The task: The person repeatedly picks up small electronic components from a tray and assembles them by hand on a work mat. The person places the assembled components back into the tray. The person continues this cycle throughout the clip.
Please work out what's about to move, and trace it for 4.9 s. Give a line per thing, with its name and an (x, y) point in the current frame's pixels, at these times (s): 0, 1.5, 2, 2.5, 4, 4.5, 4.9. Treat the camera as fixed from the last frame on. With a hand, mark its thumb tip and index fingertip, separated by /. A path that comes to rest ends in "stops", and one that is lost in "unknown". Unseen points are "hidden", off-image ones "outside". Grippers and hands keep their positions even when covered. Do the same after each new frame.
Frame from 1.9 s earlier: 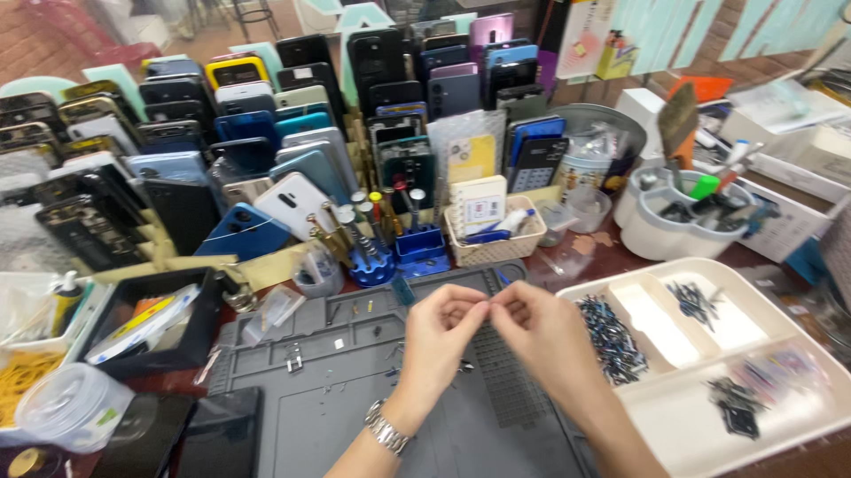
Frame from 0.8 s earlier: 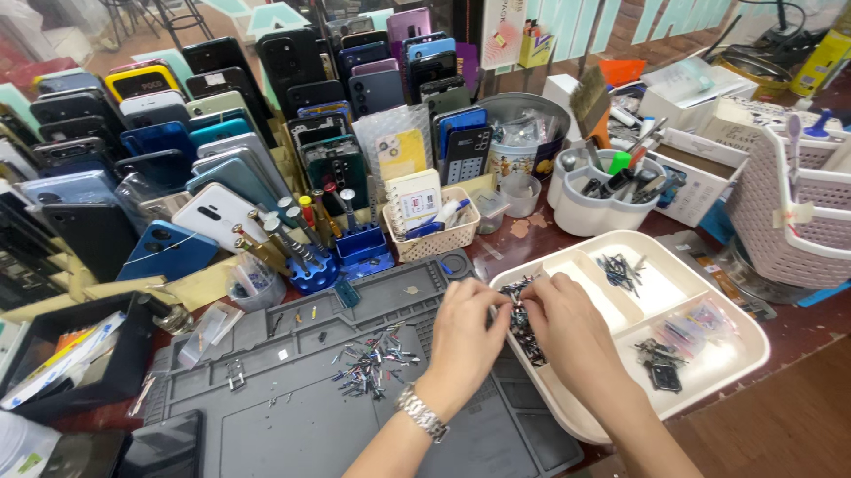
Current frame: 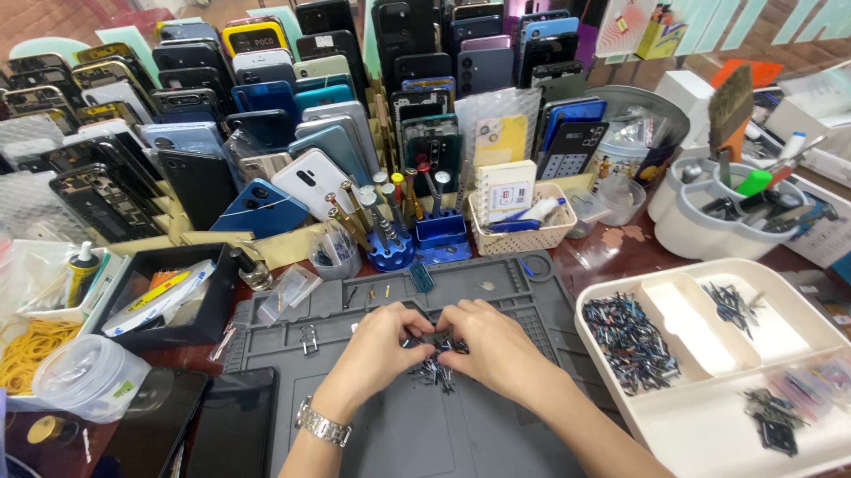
small phone button parts: hidden (441, 314) (446, 311) (563, 302) hidden hidden hidden
left hand: (430, 352)/(426, 331) (435, 319)/(441, 316) (441, 316)/(445, 311) (559, 304)/(562, 307) (452, 376)/(446, 336) (440, 346)/(438, 340) (437, 336)/(437, 335)
right hand: (445, 362)/(448, 332) (448, 322)/(448, 316) (449, 313)/(448, 311) (569, 310)/(571, 306) (462, 365)/(460, 344) (464, 348)/(460, 336) (449, 351)/(459, 346)

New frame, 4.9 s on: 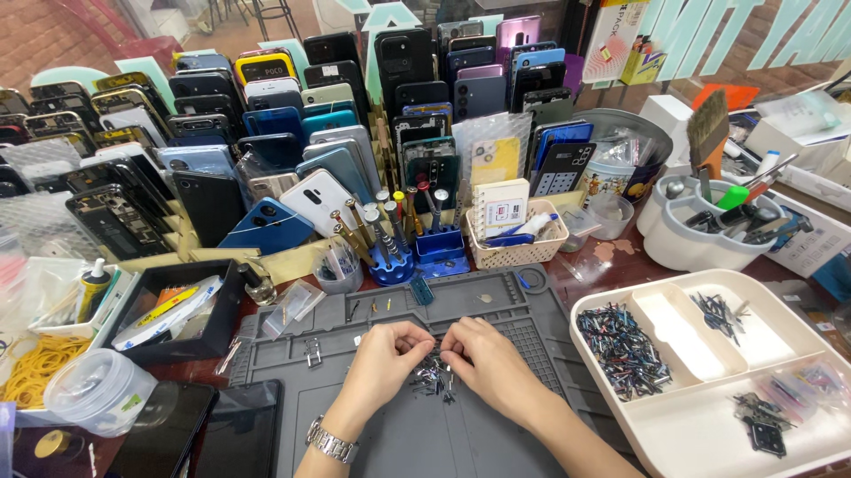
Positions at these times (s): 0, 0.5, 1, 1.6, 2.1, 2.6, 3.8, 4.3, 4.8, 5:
small phone button parts: (437, 345) (441, 340) (440, 334) (406, 322) (412, 328) (433, 333) (584, 288) (628, 307) (622, 308) hidden
left hand: (431, 345)/(431, 345) (442, 352)/(437, 340) (434, 340)/(433, 338) (410, 325)/(404, 328) (416, 330)/(410, 332) (433, 339)/(429, 340) (577, 297)/(577, 294) (626, 319)/(621, 312) (614, 329)/(611, 319) (596, 317)/(588, 304)
right hand: (443, 359)/(452, 354) (442, 338)/(449, 342) (444, 340)/(450, 338) (427, 366)/(433, 354) (425, 364)/(432, 359) (437, 332)/(439, 336) (592, 294)/(586, 284) (635, 318)/(629, 308) (635, 329)/(629, 317) (631, 321)/(627, 308)

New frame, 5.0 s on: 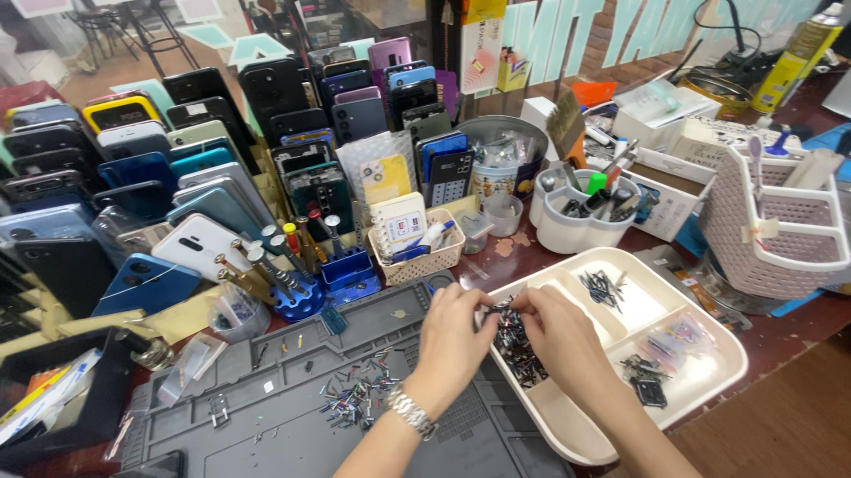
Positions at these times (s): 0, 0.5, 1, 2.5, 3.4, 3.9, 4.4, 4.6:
small phone button parts: hidden hidden hidden (333, 361) (356, 335) (507, 292) (500, 292) hidden
left hand: (494, 320)/(485, 308) (343, 370)/(342, 366) (335, 408)/(327, 401) (321, 365)/(327, 361) (350, 341)/(353, 337) (500, 300)/(501, 292) stops
right hand: (524, 318)/(520, 306) (372, 388)/(367, 371) (347, 402)/(352, 394) (342, 351)/(339, 339) (358, 334)/(357, 321) (514, 293)/(514, 273) (505, 306)/(506, 293) (500, 304)/(497, 291)

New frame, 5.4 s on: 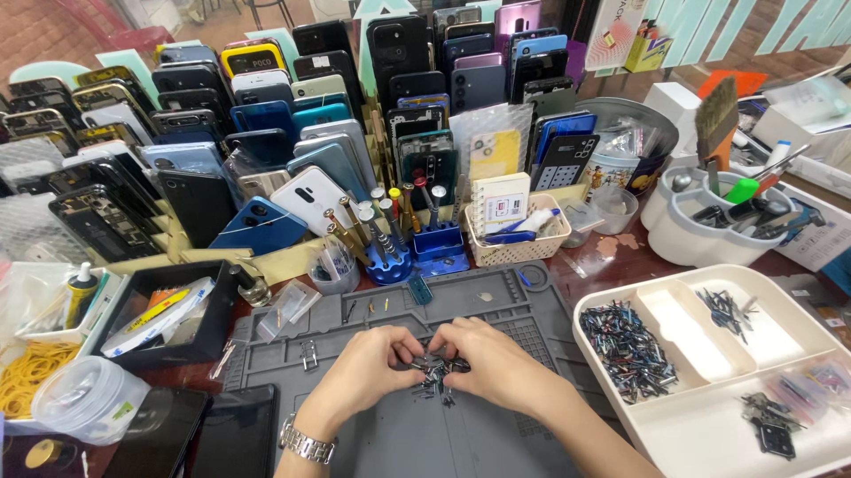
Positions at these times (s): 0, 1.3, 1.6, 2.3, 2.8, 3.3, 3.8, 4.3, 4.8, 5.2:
small phone button parts: hidden (425, 352) (424, 336) (428, 339) (425, 341) (429, 336) (428, 324) (532, 303) (646, 310) hidden
left hand: (423, 380)/(416, 358) (418, 358)/(413, 358) (417, 343)/(419, 345) (422, 348)/(422, 348) (422, 348)/(421, 348) (421, 339)/(423, 340) (419, 321)/(412, 317) (527, 306)/(523, 303) (640, 319)/(641, 315) (586, 314)/(583, 307)
right hand: (451, 382)/(441, 353) (434, 359)/(439, 355) (433, 336)/(429, 333) (433, 335)/(432, 339) (429, 341)/(428, 342) (435, 330)/(432, 335) (434, 329)/(431, 332) (539, 310)/(529, 311) (659, 325)/(654, 316) (610, 316)/(612, 305)

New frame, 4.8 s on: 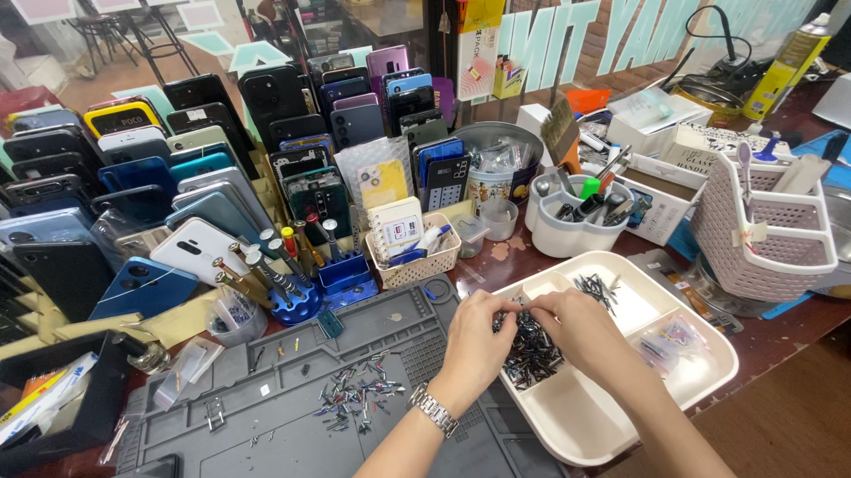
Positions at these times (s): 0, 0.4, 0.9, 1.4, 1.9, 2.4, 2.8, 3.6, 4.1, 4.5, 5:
left hand: (513, 315)/(516, 310) (466, 318)/(464, 312) (324, 381)/(321, 376) (317, 385)/(315, 379) (325, 387)/(327, 380) (324, 385)/(329, 377) (324, 388)/(326, 378) (325, 387)/(324, 385) (326, 391)/(330, 380) (342, 389)/(338, 389) (336, 377)/(343, 381)
right hand: (536, 316)/(532, 309) (488, 317)/(490, 306) (384, 391)/(384, 375) (394, 354)/(389, 350) (369, 375)/(359, 374) (379, 376)/(374, 374) (380, 396)/(387, 389) (362, 378)/(360, 369) (346, 386)/(354, 383) (353, 367)/(352, 377) (352, 363)/(350, 366)

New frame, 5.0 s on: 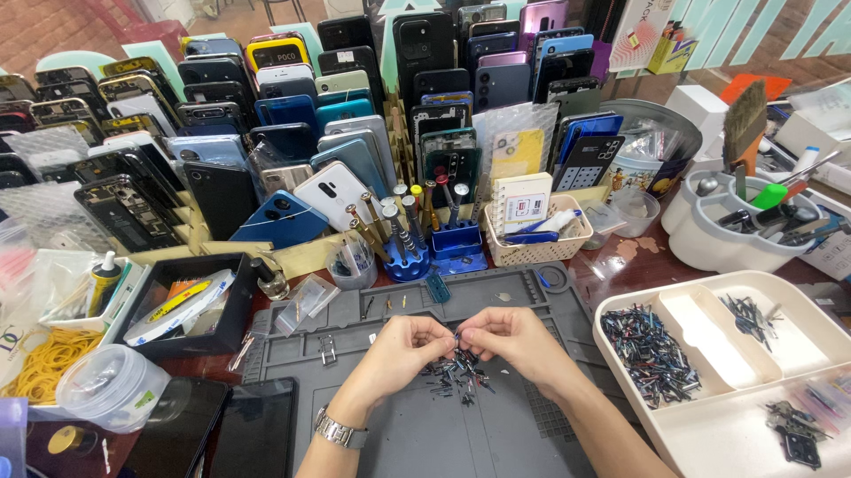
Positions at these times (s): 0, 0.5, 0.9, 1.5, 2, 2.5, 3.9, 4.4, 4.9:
small phone button parts: (457, 336) (458, 333) (466, 329) (660, 334) hidden hidden hidden hidden hidden
left hand: (452, 342)/(455, 347) (455, 339)/(455, 345) (468, 339)/(465, 343) (654, 341)/(635, 341) (615, 342)/(602, 337) (454, 348)/(450, 346) (445, 344)/(443, 344) (448, 334)/(452, 344) (441, 326)/(447, 330)
right hand: (468, 332)/(462, 333) (463, 332)/(460, 334) (469, 327)/(469, 333) (670, 337)/(676, 333) (620, 333)/(628, 316) (470, 378)/(470, 350) (463, 363)/(468, 358) (460, 337)/(462, 334) (460, 328)/(457, 317)

